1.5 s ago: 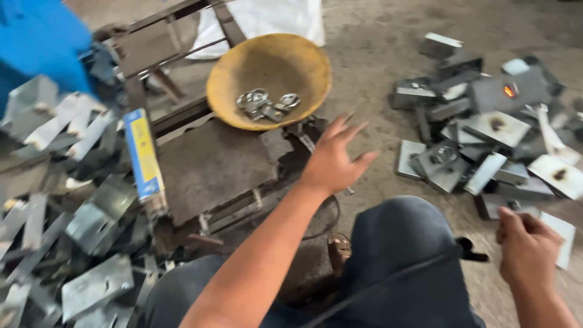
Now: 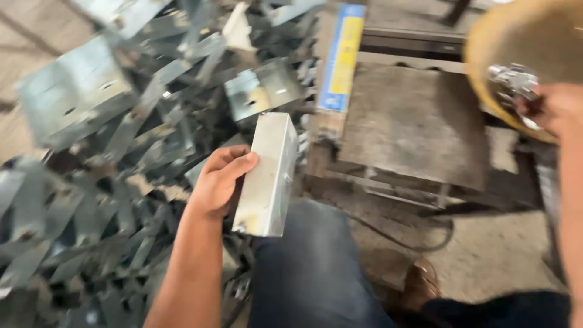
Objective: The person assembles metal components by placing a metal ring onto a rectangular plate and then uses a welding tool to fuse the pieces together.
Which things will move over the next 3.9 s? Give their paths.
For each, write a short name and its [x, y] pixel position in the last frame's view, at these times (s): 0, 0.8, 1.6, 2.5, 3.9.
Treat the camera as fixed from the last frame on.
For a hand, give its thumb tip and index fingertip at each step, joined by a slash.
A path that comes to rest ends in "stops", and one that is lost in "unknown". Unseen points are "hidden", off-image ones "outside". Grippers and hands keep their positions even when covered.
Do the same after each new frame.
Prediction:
rectangular metal box: [267, 173] [425, 189] [437, 201] [413, 189] [423, 189]
metal ring with bracket: [523, 86] outside [441, 179] [416, 162] [418, 173]
metal hammer: [549, 196] [549, 196] [549, 196] [531, 179] [566, 197]
left hand: [254, 156]/[262, 167] [393, 188]/[399, 185] [430, 146]/[428, 171] [419, 143]/[415, 141] [425, 158]/[423, 150]
right hand: [567, 99]/[562, 104] outside/[577, 173] [458, 220]/[459, 197] [504, 189]/[517, 177] [537, 264]/[550, 252]

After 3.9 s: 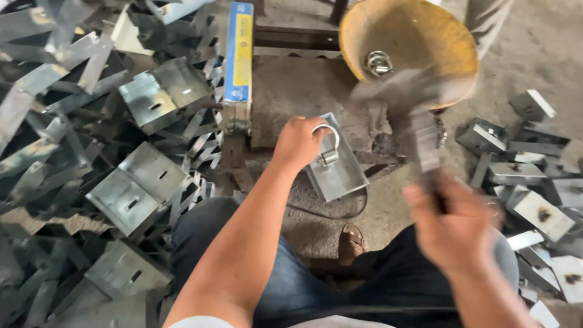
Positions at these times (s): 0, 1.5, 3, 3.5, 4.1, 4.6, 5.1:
rectangular metal box: [333, 160] [336, 164] [315, 110] stops
metal hammer: [422, 141] [390, 173] [428, 158] stops
welding electrode holder: [527, 299] [527, 299] hidden hidden [506, 149] [394, 135] [385, 133]
left hand: [329, 132]/[327, 125] [319, 135]/[304, 129] [313, 103]/[313, 99] [311, 101]/[311, 97] [307, 102]/[309, 98] stops
right hand: [411, 196]/[419, 186] [392, 210]/[396, 203] [530, 257]/[537, 258] unknown

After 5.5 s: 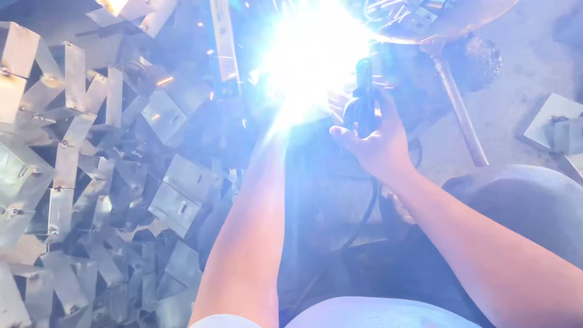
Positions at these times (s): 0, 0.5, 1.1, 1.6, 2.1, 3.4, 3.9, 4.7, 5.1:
rectangular metal box: [301, 80] [301, 86] [297, 85] [301, 86] [300, 84] [302, 85] [314, 105] stops
welding electrode holder: [363, 105] [360, 106] [364, 106] [358, 109] [398, 88] [471, 81] [390, 119] [377, 123] [377, 118]
left hand: [285, 81]/[283, 75] [284, 80]/[283, 70] [287, 77]/[272, 67] [286, 78]/[265, 68] [277, 73]/[262, 68] [273, 120]/[283, 107] [288, 143]/[262, 83] [342, 191]/[337, 182] [344, 189]/[341, 183]
right hand: [336, 131]/[365, 89] [335, 133]/[360, 96] [338, 127]/[374, 87] [335, 134]/[366, 93] [365, 102]/[406, 66] [425, 89]/[459, 65] [363, 133]/[390, 105] [357, 138]/[378, 109] [359, 136]/[378, 109]

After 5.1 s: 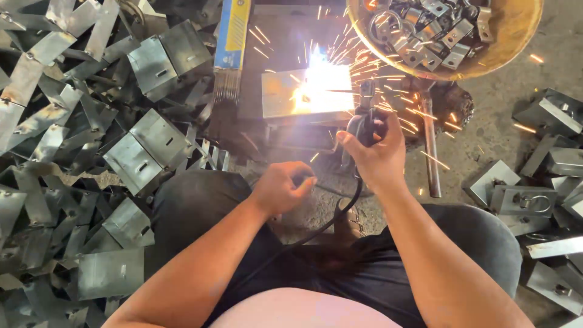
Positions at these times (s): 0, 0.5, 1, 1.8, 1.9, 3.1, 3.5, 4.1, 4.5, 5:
rectangular metal box: [307, 93] [307, 93] [307, 93] [307, 93] [307, 93] [303, 94] [305, 84] outside outside outside
welding electrode holder: [364, 120] [340, 130] [279, 144] [274, 135] [274, 136] hidden [521, 305] [543, 313] stops
left hand: [314, 182]/[312, 176] [312, 212]/[314, 194] [308, 215]/[312, 192] [307, 215]/[320, 196] [307, 215]/[322, 196] [270, 131]/[249, 67] [284, 127]/[287, 72] outside [318, 167]/[318, 144] [135, 186]/[127, 181]
right hand: [342, 135]/[365, 117] [338, 146]/[360, 115] [286, 157]/[292, 127] stops

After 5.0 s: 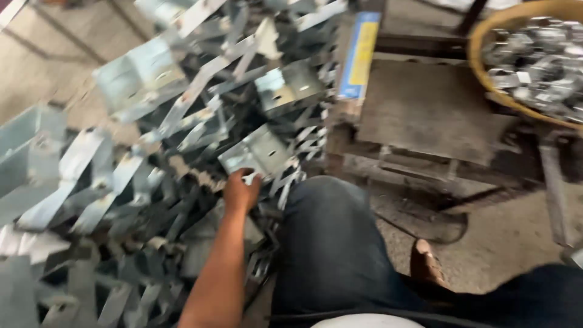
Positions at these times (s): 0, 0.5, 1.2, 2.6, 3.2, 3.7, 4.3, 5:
rectangular metal box: [242, 163] [248, 159] [436, 163] [449, 171] stops
metal ring with bracket: hidden hidden hidden [556, 118] [484, 153] [479, 163] [452, 147] [454, 146]
metal hammer: [555, 190] [555, 190] [555, 190] [555, 190] [555, 190] [555, 190] [565, 175] [528, 198]
left hand: [258, 176]/[252, 171] [252, 178]/[249, 175] [473, 163]/[464, 140] [548, 78]/[540, 91] [473, 111]/[481, 116] [472, 126]/[478, 139] [461, 125]/[454, 123] [458, 129]/[457, 125]
right hand: [540, 249]/[534, 248] [532, 233]/[526, 232] [455, 208]/[481, 172] [569, 157]/outside [509, 190]/[512, 170] [488, 192]/[479, 193] [559, 197]/[577, 185] [521, 231]/[539, 221]

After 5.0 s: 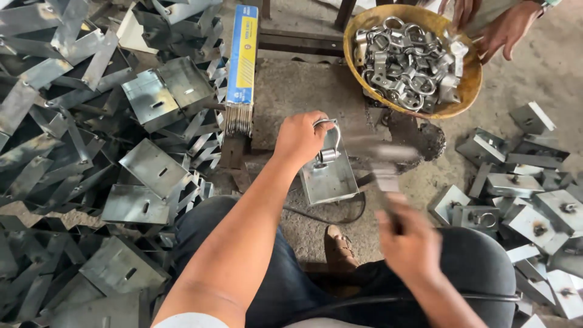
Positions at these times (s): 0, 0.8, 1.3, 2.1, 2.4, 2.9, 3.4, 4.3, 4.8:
rectangular metal box: [327, 166] [327, 165] [332, 128] [323, 119] [319, 115] stops
metal hammer: [387, 185] [410, 155] [413, 147] [423, 166] stops
welding electrode holder: hidden hidden hidden hidden hidden [508, 296] [472, 251] [385, 140] [385, 139]
left hand: [327, 126]/[325, 122] [316, 130]/[308, 126] [323, 174]/[317, 163] [322, 108]/[325, 101] [316, 105]/[315, 99] stops
right hand: [388, 215]/[398, 203] [421, 179]/[424, 160] [411, 166]/[419, 150] [516, 250]/[523, 260] [514, 288]/[499, 302] [501, 268]/[491, 262] unknown

